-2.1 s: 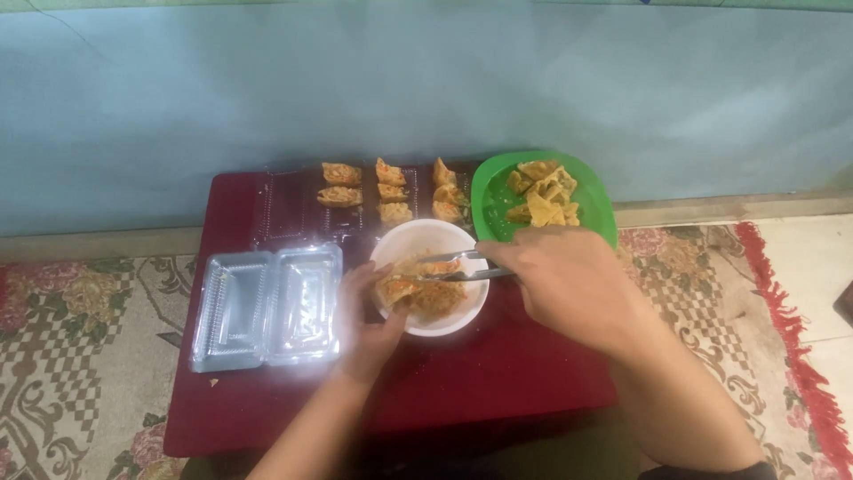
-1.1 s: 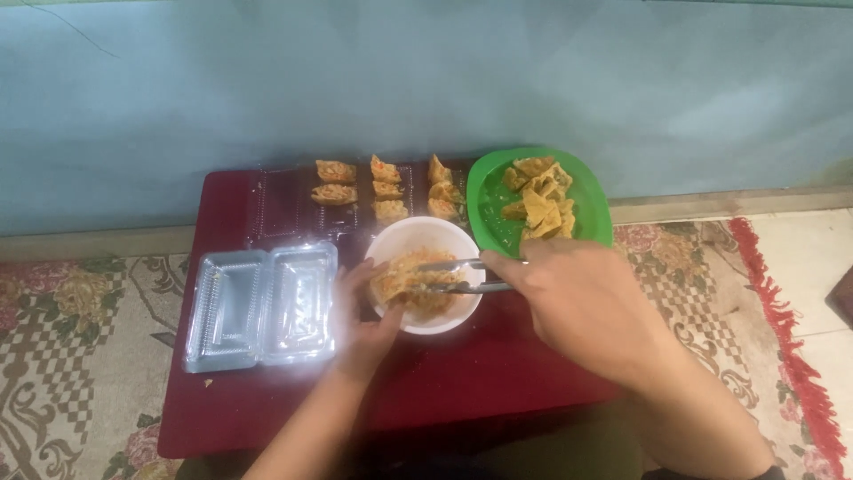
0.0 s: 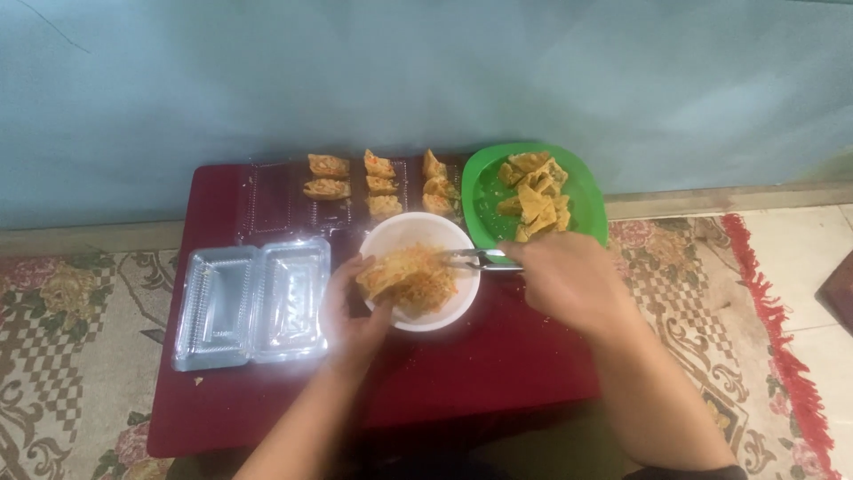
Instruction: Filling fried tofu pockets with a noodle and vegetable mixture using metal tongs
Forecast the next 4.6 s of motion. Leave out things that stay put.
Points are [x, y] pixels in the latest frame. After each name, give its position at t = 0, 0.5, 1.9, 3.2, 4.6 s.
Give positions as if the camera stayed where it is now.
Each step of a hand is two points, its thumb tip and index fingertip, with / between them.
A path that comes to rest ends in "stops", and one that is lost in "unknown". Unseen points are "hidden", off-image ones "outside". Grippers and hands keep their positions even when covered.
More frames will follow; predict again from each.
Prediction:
metal tongs: [488, 260] [486, 262] [470, 267] [465, 276] [466, 273]
left hand: [393, 289]/[360, 268] [400, 291]/[368, 268] [398, 298]/[377, 268] stops
right hand: [544, 256]/[510, 248] [554, 255]/[516, 255] [544, 269]/[501, 245] [524, 261]/[491, 260] [541, 258]/[504, 262]

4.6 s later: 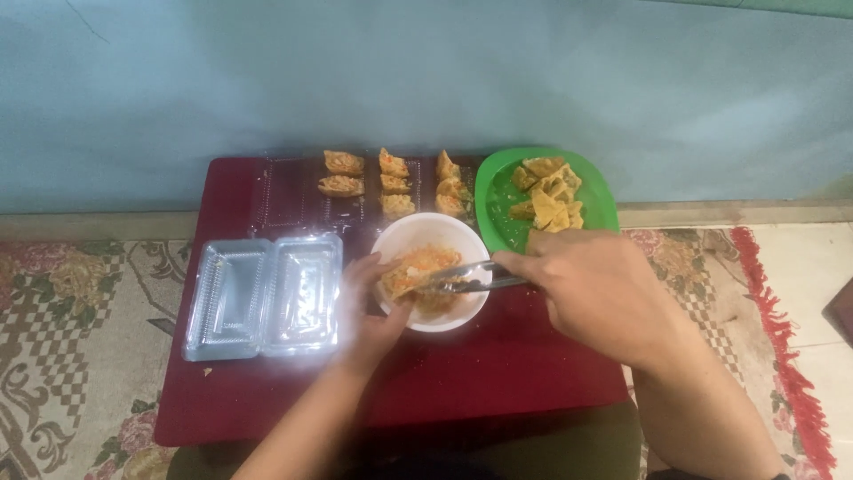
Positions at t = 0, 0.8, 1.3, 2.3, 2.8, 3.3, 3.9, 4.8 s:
metal tongs: [476, 276] [476, 275] [468, 277] [471, 279] [477, 273] [512, 278] [490, 272] [490, 283]
fried tofu pocket: [400, 281] [401, 281] [399, 283] [399, 282] [400, 282] [382, 272] [378, 273] [392, 278]
left hand: [413, 295]/[390, 268] [409, 296]/[388, 267] [411, 296]/[388, 267] [407, 299]/[385, 269] [408, 298]/[386, 270] [391, 292]/[365, 264] [392, 288]/[358, 266] [404, 294]/[378, 270]
right hand: [551, 263]/[513, 266] [552, 268]/[511, 249] [537, 279]/[491, 254] [546, 274]/[500, 253] [550, 269]/[507, 250] [578, 293]/[534, 256] [536, 272]/[510, 271] [524, 304]/[501, 274]

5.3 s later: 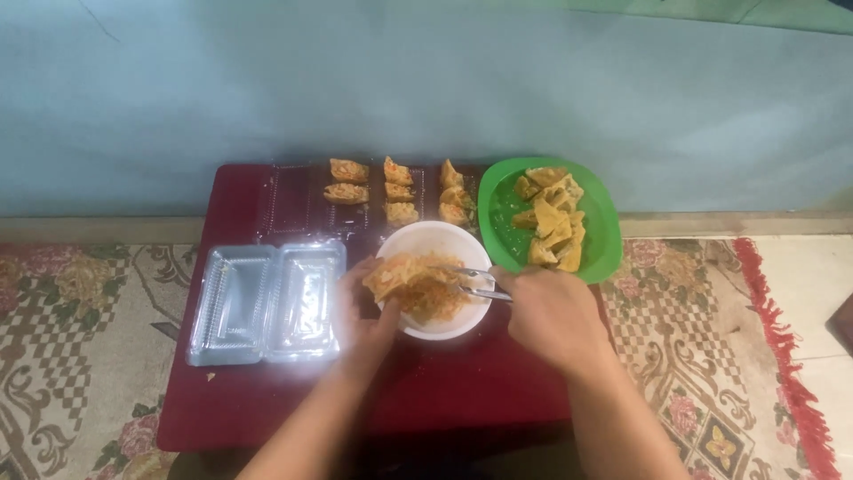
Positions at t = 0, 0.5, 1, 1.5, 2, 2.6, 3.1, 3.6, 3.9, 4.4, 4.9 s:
metal tongs: [486, 284] [505, 280] [498, 268] [470, 284] [490, 284] [481, 279] [471, 277] [485, 267] [490, 272] [490, 270] [475, 282]
left hand: [400, 297]/[369, 274] [401, 296]/[370, 273] [400, 295]/[369, 273] [413, 297]/[387, 270] [413, 299]/[389, 270] [396, 297]/[366, 274] [400, 296]/[369, 273] [400, 296]/[368, 271] [402, 300]/[375, 272] [406, 300]/[378, 272] [406, 300]/[384, 276]
right hand: [520, 302]/[502, 287] [546, 297]/[518, 280] [547, 282]/[529, 274] [523, 289]/[496, 273] [542, 295]/[514, 273] [536, 283]/[499, 273] [511, 277]/[493, 275] [530, 273]/[506, 275] [551, 282]/[518, 269] [551, 288]/[525, 262] [531, 293]/[503, 276]

